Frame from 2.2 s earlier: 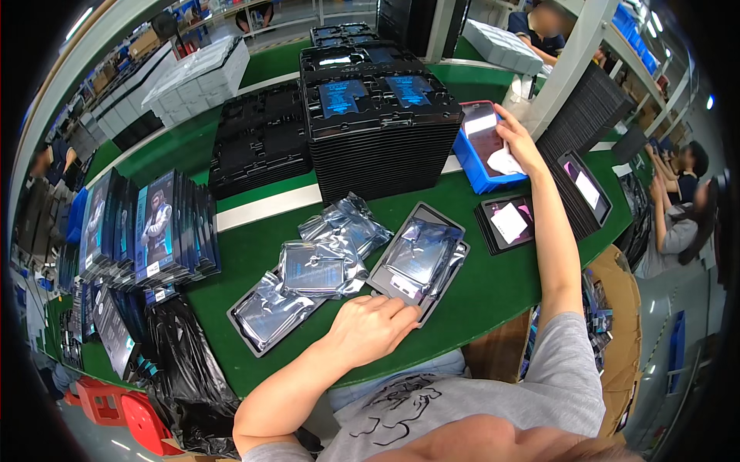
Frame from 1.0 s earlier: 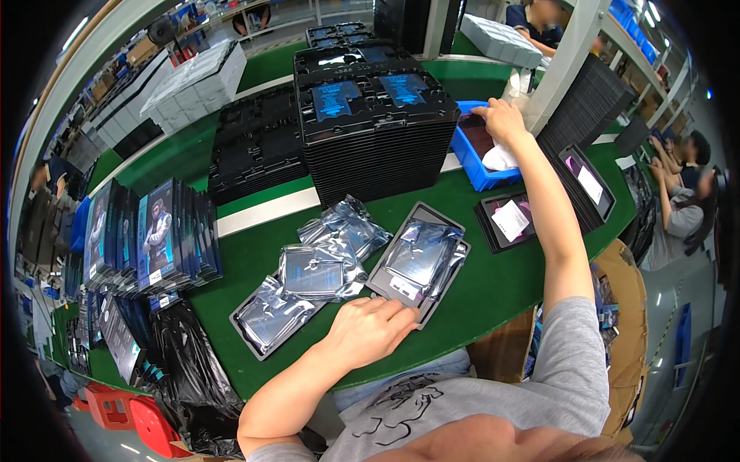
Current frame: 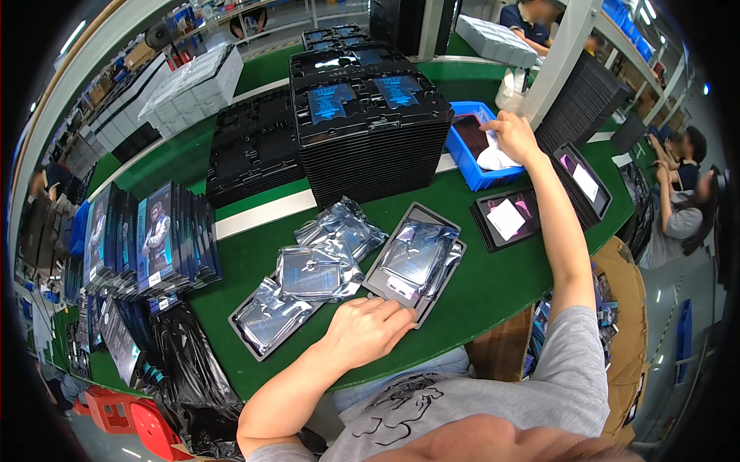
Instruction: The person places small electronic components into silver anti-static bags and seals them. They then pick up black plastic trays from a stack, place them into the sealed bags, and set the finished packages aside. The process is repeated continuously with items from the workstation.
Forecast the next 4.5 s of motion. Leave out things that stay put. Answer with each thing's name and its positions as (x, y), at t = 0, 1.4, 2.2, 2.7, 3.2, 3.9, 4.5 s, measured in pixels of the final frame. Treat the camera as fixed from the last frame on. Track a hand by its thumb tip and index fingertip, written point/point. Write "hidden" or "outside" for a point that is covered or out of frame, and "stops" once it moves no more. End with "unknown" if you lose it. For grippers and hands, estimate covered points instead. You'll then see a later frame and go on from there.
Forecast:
right hand: (499, 133)/(485, 131) (505, 164)/(491, 166) (501, 160)/(499, 152) (504, 164)/(483, 162) (504, 165)/(487, 166) (504, 153)/(491, 141) (480, 159)/(475, 154)

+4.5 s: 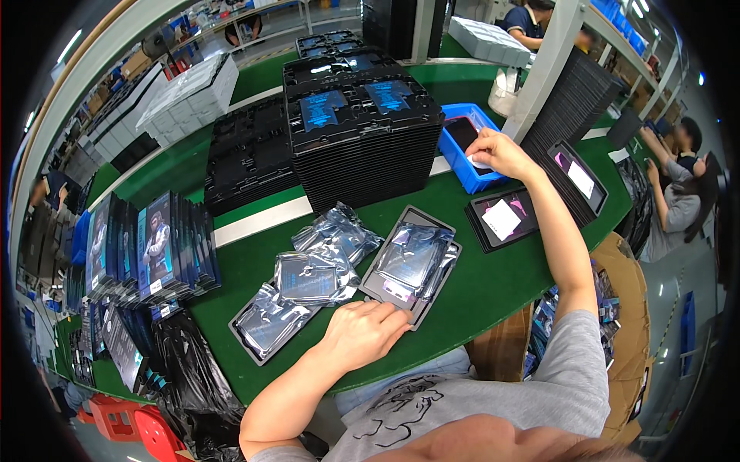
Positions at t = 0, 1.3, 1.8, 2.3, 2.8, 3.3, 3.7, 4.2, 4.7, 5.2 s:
white cloth: (480, 161) (482, 154) (478, 140) stops
blue plastic bin: (474, 150) (474, 150) (474, 148) (464, 132) (465, 136) (462, 136) (471, 137) stops
silver anti-static bag: (413, 254) (413, 254) (413, 254) (413, 254) (413, 254) (413, 254) (413, 254) (399, 251) (399, 257) (399, 262)
left hand: (405, 326)/(405, 317) (405, 326)/(405, 317) (404, 327)/(405, 318) (404, 326)/(404, 317) (403, 325)/(403, 316) (394, 319)/(393, 315) (399, 309)/(389, 292) (354, 279)/(353, 277) (353, 278)/(351, 273) (386, 303)/(371, 273)
right hand: (474, 160)/(469, 155) (491, 146)/(496, 146) (496, 178)/(499, 165) (481, 160)/(483, 148) (475, 157)/(478, 146) (471, 139)/(465, 132) (440, 191)/(440, 187) (422, 304)/(418, 271) (433, 289)/(430, 269) (428, 286)/(428, 268)

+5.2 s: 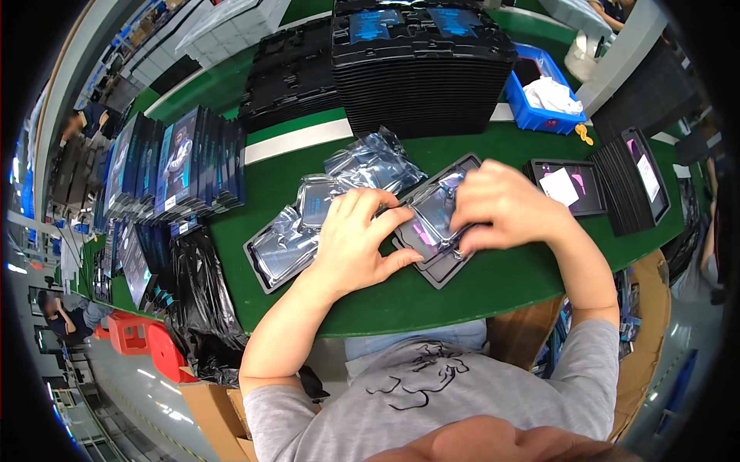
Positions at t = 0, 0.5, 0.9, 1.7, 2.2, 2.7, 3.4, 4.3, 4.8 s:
silver anti-static bag: (439, 208) (460, 197) (451, 209) (340, 209) (360, 207) stops
black plastic tray: (435, 214) (435, 214) (435, 214) (442, 212) (575, 175) (570, 183) (570, 188) (573, 206) (573, 206)
silver anti-static bag: (490, 223) (490, 223) (490, 223) (490, 223) (490, 223) (490, 223) (490, 223) (459, 219) (427, 201)
left hand: (415, 251)/(406, 214) (384, 217)/(380, 201) (420, 242)/(409, 184) (319, 180)/(310, 157) (327, 181)/(330, 159) (351, 195)/(356, 183) (362, 201)/(367, 192) (369, 201)/(374, 191) (397, 227)/(360, 152)
right hand: (466, 243)/(470, 223) (486, 167)/(491, 145) (502, 166)/(506, 153) (480, 240)/(485, 228) (594, 203)/(600, 196) (583, 211)/(588, 206) (577, 209)/(582, 181) (488, 192)/(495, 184) (466, 157)/(460, 161)

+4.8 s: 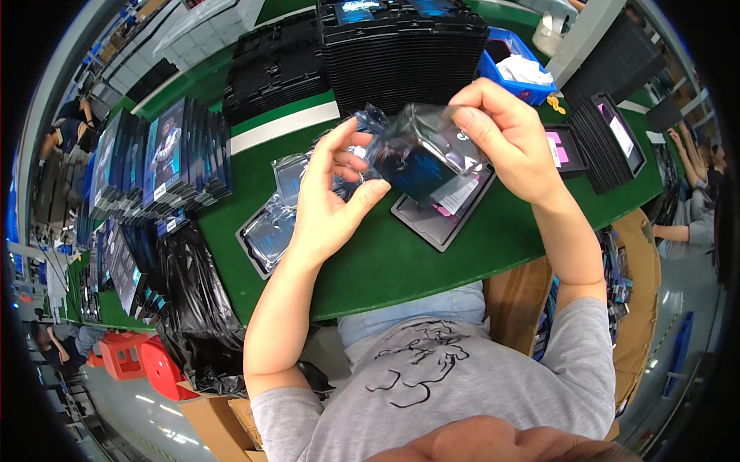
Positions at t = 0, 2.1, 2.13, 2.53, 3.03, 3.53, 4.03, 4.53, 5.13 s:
silver anti-static bag: (425, 152) (321, 143) (322, 143) (325, 146) (331, 148) (333, 149) stops
black plastic tray: (443, 203) (549, 145) (549, 144) (546, 144) (547, 147) (545, 148) (555, 161) (548, 168) (549, 173)
short stack of black trays: (561, 156) (561, 156) (561, 156) (543, 155) (545, 156) (545, 157) (557, 167) (550, 175) (553, 179)
left hand: (394, 190)/(352, 123) (285, 144)/(289, 140) (286, 144)/(290, 139) (291, 147)/(293, 135) (300, 146)/(303, 139) stops
right hand: (456, 113)/(450, 119) (551, 176)/(552, 159) (549, 174)/(550, 153) (538, 160)/(533, 122) (538, 156)/(532, 124) (532, 156)/(530, 124) (562, 152)/(556, 126) (557, 179)/(557, 140) (548, 220)/(558, 172)

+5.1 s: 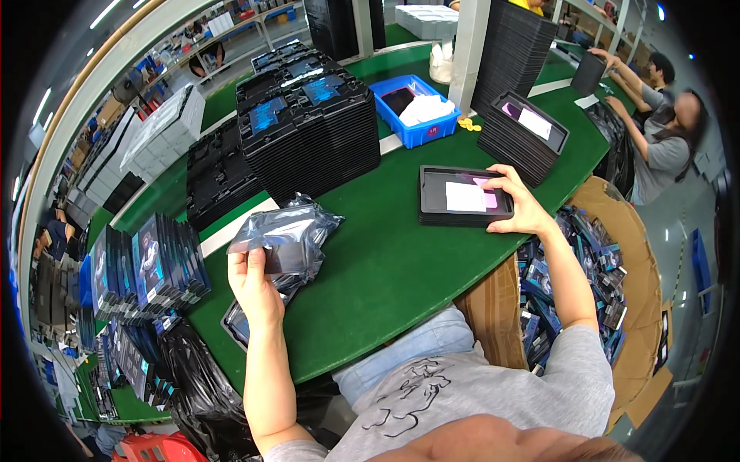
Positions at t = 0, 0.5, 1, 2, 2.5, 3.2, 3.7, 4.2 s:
silver anti-static bag: (277, 241) (279, 242) (278, 244) (297, 236) (271, 231) (332, 260) (336, 292) (339, 297)
black plastic tray: (466, 193) (543, 97) (535, 106) stops
short stack of black trays: (465, 199) (540, 103) (532, 113) stops
left hand: (251, 245)/(250, 233) (253, 246)/(251, 233) (253, 248)/(251, 236) (268, 242)/(270, 241) (276, 240)/(251, 227) (296, 249)/(287, 235) (343, 275)/(330, 272) (337, 279)/(332, 278)
right hand: (490, 233)/(484, 187) (555, 134)/(561, 102) (547, 141)/(555, 102) (548, 127)/(565, 81) (306, 246)/(316, 217) (336, 221)/(345, 227) (340, 272)/(349, 264) (343, 279)/(349, 276)

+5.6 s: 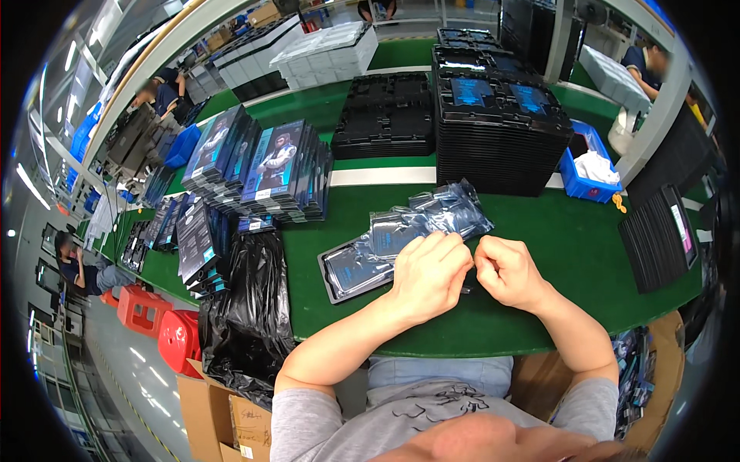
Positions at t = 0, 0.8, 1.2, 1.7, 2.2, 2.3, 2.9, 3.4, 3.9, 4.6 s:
silver anti-static bag: (471, 271) (471, 264) (472, 277) (466, 284) (467, 277) (469, 278) (447, 275) (469, 290) (447, 305) (451, 293)
left hand: (466, 264)/(460, 265) (465, 255)/(457, 254) (472, 260)/(462, 256) (476, 264)/(471, 255) (473, 265)/(461, 257) (472, 260)/(459, 251) (458, 234)/(465, 234) (472, 277)/(470, 266) (465, 288)/(464, 281) (465, 268)/(458, 266)
right hand: (479, 261)/(484, 263) (479, 238)/(479, 248) (480, 243)/(484, 256) (482, 242)/(490, 246) (480, 250)/(483, 252) (481, 247)/(485, 245) (491, 282)/(477, 250) (475, 267)/(482, 259) (468, 292)/(484, 288) (467, 279)/(479, 274)

